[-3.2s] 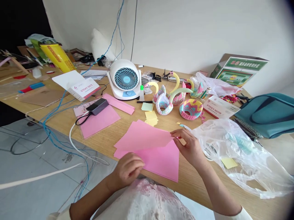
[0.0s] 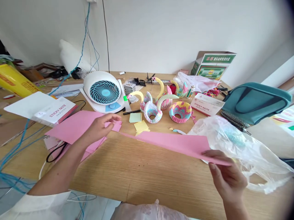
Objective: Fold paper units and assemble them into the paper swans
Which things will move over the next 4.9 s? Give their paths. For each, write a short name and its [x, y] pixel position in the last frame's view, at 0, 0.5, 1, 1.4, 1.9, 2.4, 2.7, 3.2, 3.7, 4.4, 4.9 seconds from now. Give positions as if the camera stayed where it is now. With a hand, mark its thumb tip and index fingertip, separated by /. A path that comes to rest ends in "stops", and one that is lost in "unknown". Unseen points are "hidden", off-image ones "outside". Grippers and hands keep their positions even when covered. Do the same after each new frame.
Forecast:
pink paper sheet: [177, 145] [180, 185] [168, 183] [175, 175] [177, 174] [156, 165] [153, 161] [154, 163] [152, 162] [149, 162] [149, 162]
left hand: [115, 121]/[119, 117] [149, 144]/[155, 140] [136, 140]/[141, 138] outside/[171, 181] [172, 202]/[180, 187] [145, 183]/[154, 178] [142, 179]/[152, 176] [142, 182]/[150, 177] [156, 182]/[159, 181] [152, 182]/[156, 179] [160, 187]/[164, 181]
right hand: [209, 163]/[209, 162] [222, 191]/[219, 192] [194, 172]/[193, 175] [197, 156]/[196, 156] [205, 156]/[204, 159] [189, 198]/[183, 184] [181, 185]/[176, 183] [183, 187]/[178, 186] [182, 185]/[174, 184] [176, 184]/[169, 182] [178, 186]/[169, 181]

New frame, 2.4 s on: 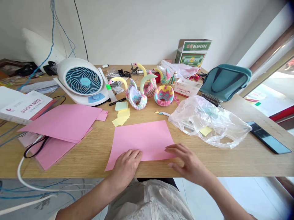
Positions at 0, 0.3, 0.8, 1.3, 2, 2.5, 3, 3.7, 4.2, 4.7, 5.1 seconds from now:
pink paper sheet: [142, 142] [139, 140] [140, 141] [139, 141] [137, 141] [136, 142] [134, 142] [136, 141] [138, 137] stops
left hand: [133, 159]/[142, 154] [130, 156]/[140, 153] [130, 158]/[138, 154] [144, 157]/[146, 156] [140, 158]/[144, 155] [147, 161]/[150, 155] [146, 159]/[151, 153] [146, 155]/[149, 156] [145, 149]/[143, 154] [141, 149]/[140, 151] [141, 150]/[138, 152]
right hand: [170, 161]/[165, 151] [165, 155]/[161, 154] [167, 155]/[162, 155] [166, 154]/[160, 155] [161, 155]/[155, 154] [163, 156]/[155, 154] [163, 156]/[156, 153] [167, 153]/[163, 154] [165, 147]/[167, 151] [165, 145]/[169, 149] [168, 148]/[166, 149]

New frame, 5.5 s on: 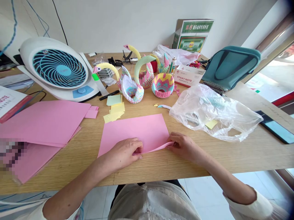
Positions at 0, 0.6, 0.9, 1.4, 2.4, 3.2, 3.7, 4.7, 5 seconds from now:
pink paper sheet: [135, 134] [142, 149] [156, 153] [144, 143] [140, 136] stops
left hand: [140, 156]/[140, 156] [149, 188]/[157, 180] [164, 195]/[167, 197] [123, 171]/[129, 173] [125, 161]/[123, 165] [123, 159]/[120, 167] [121, 162]/[116, 171] [125, 168]/[149, 163] [128, 167]/[150, 161]
right hand: [170, 145]/[168, 148] [180, 172]/[175, 176] [176, 210]/[167, 207] [180, 176]/[174, 163] [168, 149]/[178, 156] [169, 151]/[178, 155] stops

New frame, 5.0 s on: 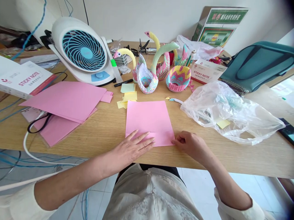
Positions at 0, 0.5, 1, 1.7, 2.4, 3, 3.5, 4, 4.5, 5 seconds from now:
pink paper sheet: [149, 123] [147, 124] [147, 124] [146, 124] [147, 126] [148, 130] [152, 131] [154, 138] [141, 135] [118, 123]
left hand: [137, 148]/[157, 146] [140, 159]/[155, 147] [150, 169]/[157, 149] [151, 170]/[151, 145] [140, 173]/[139, 149] [146, 176]/[149, 154] [137, 169]/[137, 150] [122, 165]/[129, 156] [112, 154]/[111, 154] [160, 135]/[158, 124]
right hand: [175, 141]/[183, 145] [174, 141]/[184, 145] [150, 155]/[151, 138] [156, 160]/[159, 138] [174, 158]/[174, 138] [164, 171]/[161, 150] [160, 176]/[159, 156] [178, 177]/[167, 167] [188, 148]/[185, 144] [171, 126]/[169, 131]

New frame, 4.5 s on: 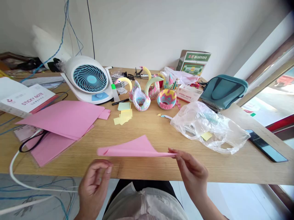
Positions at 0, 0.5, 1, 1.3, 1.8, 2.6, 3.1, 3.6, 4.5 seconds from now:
pink paper sheet: [136, 149] [116, 138] [125, 134] [127, 135] [125, 133] [126, 129] stops
scissors with cream handles: hidden hidden hidden hidden [181, 128] [163, 156] [161, 152] [163, 153] [160, 151]
left hand: [109, 169]/[108, 169] [153, 148]/[151, 138] [145, 139]/[143, 136] [148, 141]/[145, 137] [148, 140]/[147, 137] [141, 133]/[151, 133] [142, 132]/[153, 133] [141, 132]/[151, 132] [147, 134]/[150, 136]
right hand: [176, 158]/[172, 154] [161, 139]/[160, 144] [166, 139]/[164, 136] [177, 135]/[176, 126] [188, 131]/[184, 126] [171, 151]/[155, 168] [170, 148]/[154, 165] [172, 148]/[155, 164] [167, 148]/[154, 161]

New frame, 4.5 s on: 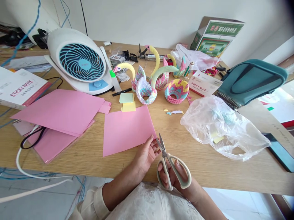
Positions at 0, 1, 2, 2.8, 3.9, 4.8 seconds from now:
pink paper sheet: [128, 129] hidden [130, 134] [132, 140] [147, 157] [153, 160]
scissors with cream handles: [167, 160] [165, 161] [164, 160] [166, 168] [184, 200] [188, 203]
right hand: [175, 159]/[160, 170] [169, 160]/[158, 170] [168, 160]/[157, 170] [173, 169]/[159, 180] [193, 202]/[177, 212] [197, 210]/[181, 216]

